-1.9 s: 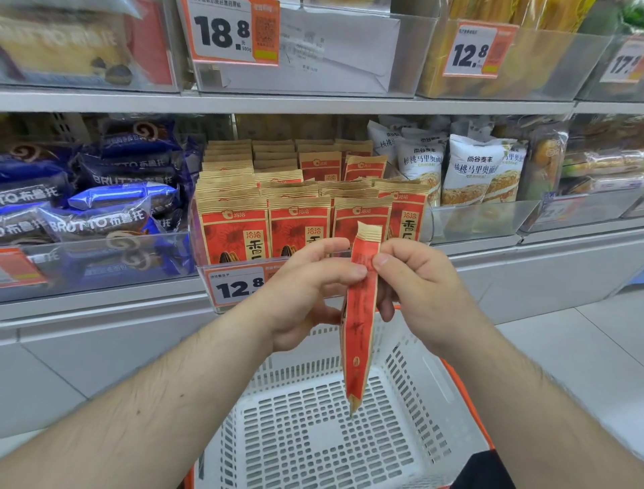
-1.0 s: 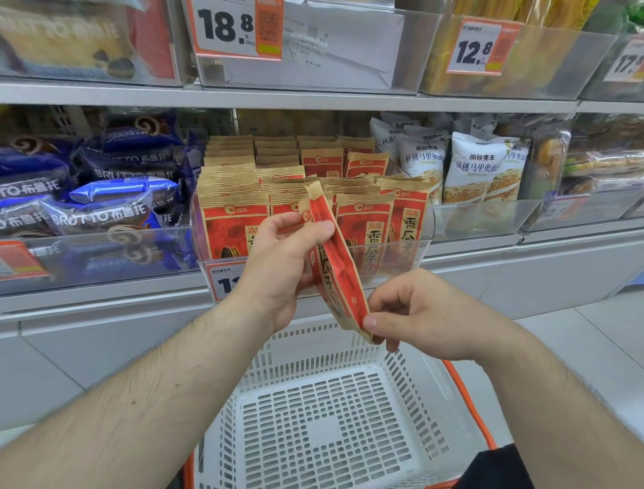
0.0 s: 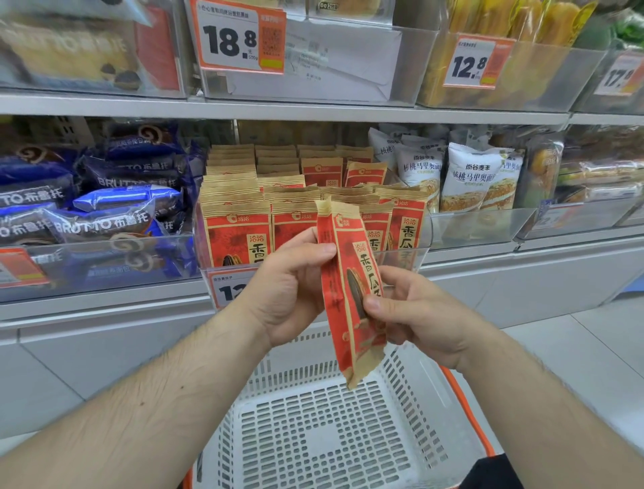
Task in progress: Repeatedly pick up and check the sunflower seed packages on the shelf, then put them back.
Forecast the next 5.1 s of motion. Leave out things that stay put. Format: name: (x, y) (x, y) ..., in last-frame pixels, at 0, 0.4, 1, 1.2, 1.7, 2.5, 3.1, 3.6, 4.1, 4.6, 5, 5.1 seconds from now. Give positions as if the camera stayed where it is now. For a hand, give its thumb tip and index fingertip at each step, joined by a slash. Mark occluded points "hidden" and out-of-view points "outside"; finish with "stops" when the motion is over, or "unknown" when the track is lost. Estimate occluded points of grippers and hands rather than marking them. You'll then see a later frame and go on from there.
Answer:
red and tan sunflower seed packet: (352, 290) (350, 274) (379, 240) (412, 136) (343, 143) (328, 186) (318, 177) stops
red and tan sunflower seed packet: hidden hidden hidden hidden hidden hidden hidden hidden (347, 193) (334, 150) (347, 139) (352, 146)
left hand: (341, 255)/(356, 242) (330, 234)/(347, 239) (332, 204)/(344, 199) (302, 165)/(310, 153) (316, 197)/(306, 179) (316, 200)/(310, 202) (316, 200)/(308, 192) (315, 199)/(308, 191) (315, 198)/(309, 191) (316, 196)/(310, 190) (330, 171)/(307, 152) (338, 161)/(304, 127)
right hand: (354, 306)/(344, 286) (358, 290)/(349, 286) (399, 242)/(397, 242) (441, 150)/(431, 152) (357, 131)/(353, 136) (334, 179)/(340, 177) (342, 180)/(334, 180) (336, 193)/(319, 204) (322, 179)/(326, 190) (350, 120)/(353, 138) (401, 118)/(381, 136) (398, 127)/(379, 141)

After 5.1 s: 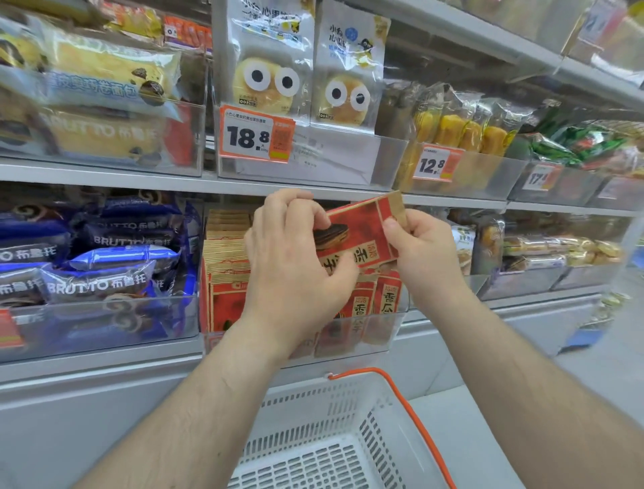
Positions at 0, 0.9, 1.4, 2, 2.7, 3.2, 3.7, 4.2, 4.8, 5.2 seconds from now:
red and tan sunflower seed packet: (354, 236) (324, 362) (340, 369) (339, 356) (345, 315) (343, 319) (348, 353) (355, 382) (340, 347) (336, 335)
left hand: (346, 251)/(322, 225) (330, 308)/(341, 310) (317, 297)/(342, 304) (318, 294)/(335, 297) (331, 314)/(340, 307) (325, 316)/(332, 300) (367, 366)/(354, 321) (365, 346)/(372, 329) (353, 319)/(329, 289) (340, 305)/(319, 281)
right hand: (387, 219)/(373, 231) (338, 312)/(344, 316) (364, 302)/(352, 315) (359, 316)/(352, 331) (367, 326)/(349, 322) (354, 370)/(354, 333) (372, 333)/(368, 337) (366, 329)/(358, 351) (362, 364)/(373, 373) (353, 384)/(361, 401)

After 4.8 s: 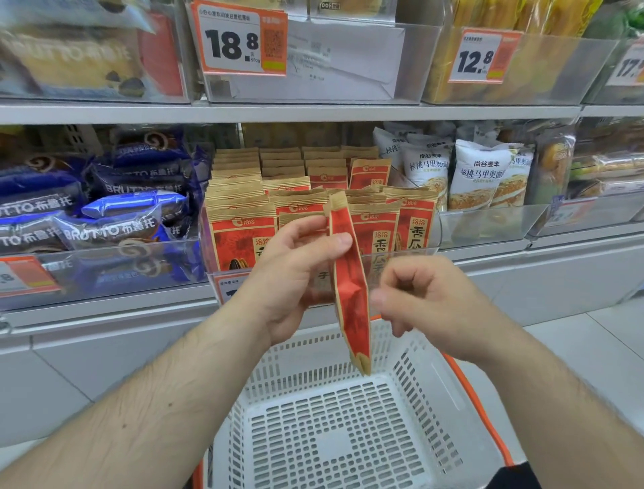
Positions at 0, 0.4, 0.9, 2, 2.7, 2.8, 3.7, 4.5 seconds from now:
red and tan sunflower seed packet: (350, 282) (345, 270) (358, 292) (362, 314) (365, 249) (365, 249) (361, 290) (374, 327)
left hand: (361, 249)/(340, 221) (344, 233)/(328, 213) (365, 258)/(367, 230) (339, 237)/(380, 254) (358, 256)/(364, 237) (359, 262)/(365, 239) (386, 312)/(373, 263) (378, 289)/(394, 270)
right hand: (370, 298)/(386, 310) (366, 323)/(376, 340) (382, 295)/(374, 278) (392, 251)/(387, 278) (384, 296)/(372, 278) (388, 299)/(374, 278) (386, 264)/(383, 277) (373, 256)/(373, 288)

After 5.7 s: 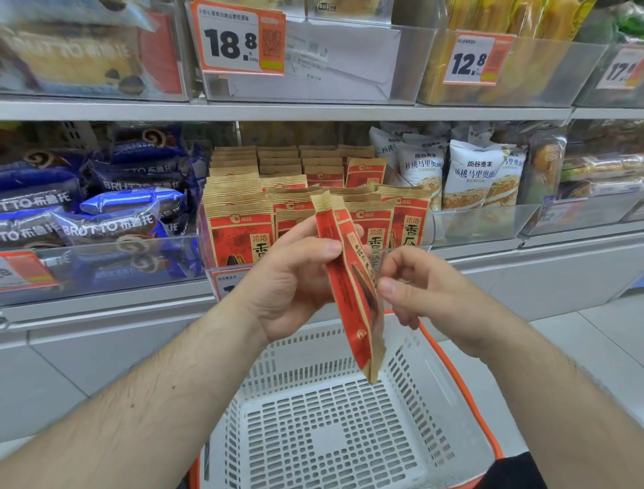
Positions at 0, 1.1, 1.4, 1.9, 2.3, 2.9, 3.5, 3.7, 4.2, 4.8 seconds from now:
red and tan sunflower seed packet: (352, 285) (362, 260) (404, 164) (352, 138) (329, 171) (327, 187) (323, 182) stops
left hand: (350, 258)/(361, 232) (346, 222)/(360, 217) (295, 150)/(309, 134) (321, 186)/(313, 174) (326, 186)/(312, 176) (328, 187)/(315, 176) stops
right hand: (368, 294)/(379, 286) (382, 260)/(380, 250) (418, 184)/(416, 179) (367, 137)/(365, 130) (341, 168)/(337, 167) (341, 193)/(353, 196) (340, 194)/(319, 191) (327, 178)/(320, 168) (331, 169)/(326, 168) (329, 191)/(348, 191)

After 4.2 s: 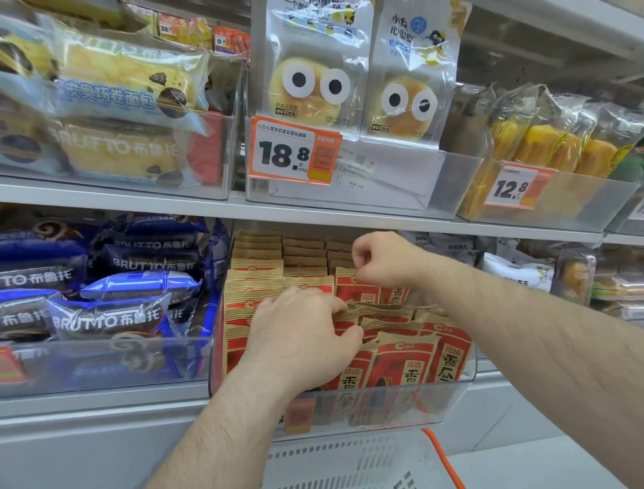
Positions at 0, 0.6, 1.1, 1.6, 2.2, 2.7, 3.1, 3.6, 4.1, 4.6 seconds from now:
red and tan sunflower seed packet: hidden (367, 299) (384, 266) (425, 376) outside (380, 483) (395, 452) (405, 422) (400, 425) outside
left hand: (366, 317)/(349, 293) (366, 316)/(348, 294) (362, 309)/(352, 289) (430, 353)/(406, 280) (369, 390)/(382, 388) (365, 380)/(380, 382) (377, 397)/(391, 393) (386, 426)/(392, 395) (392, 413)/(384, 373) outside/(425, 433)
right hand: (363, 274)/(358, 274) (360, 300)/(383, 306) (394, 229)/(410, 255) (457, 301)/(456, 331) (432, 391)/(411, 416) (416, 396)/(399, 426) (421, 403)/(404, 427) (422, 455)/(403, 422) outside/(400, 424) (439, 419)/(431, 453)

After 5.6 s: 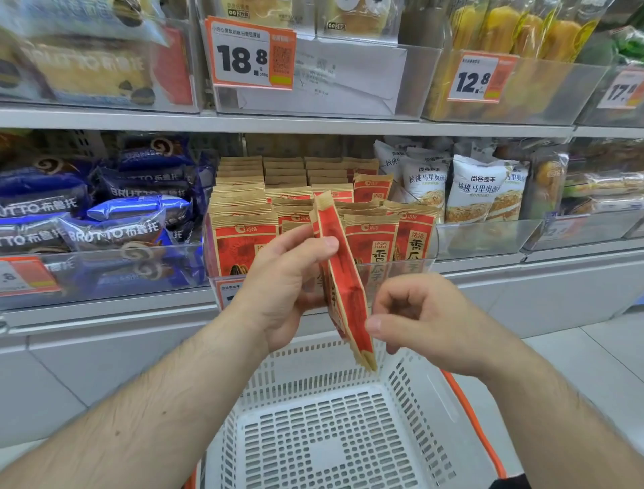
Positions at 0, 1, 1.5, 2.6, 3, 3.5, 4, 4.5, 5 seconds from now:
red and tan sunflower seed packet: (344, 280) (352, 299) (361, 306) (368, 270) (366, 269) (354, 302) (362, 326) (362, 342) (351, 304)
left hand: (341, 247)/(344, 233) (352, 268)/(371, 249) (340, 251)/(366, 256) (347, 269)/(362, 264) (342, 263)/(359, 259) (382, 295)/(361, 265) (378, 323)/(384, 287) (372, 295)/(385, 300) (357, 266)/(335, 244)
right hand: (359, 324)/(379, 330) (356, 317)/(344, 280) (387, 253)/(374, 263) (389, 271)/(377, 279) (391, 313)/(374, 290) (354, 354)/(357, 322) (376, 283)/(376, 297) (373, 281)/(382, 301) (365, 330)/(385, 347)

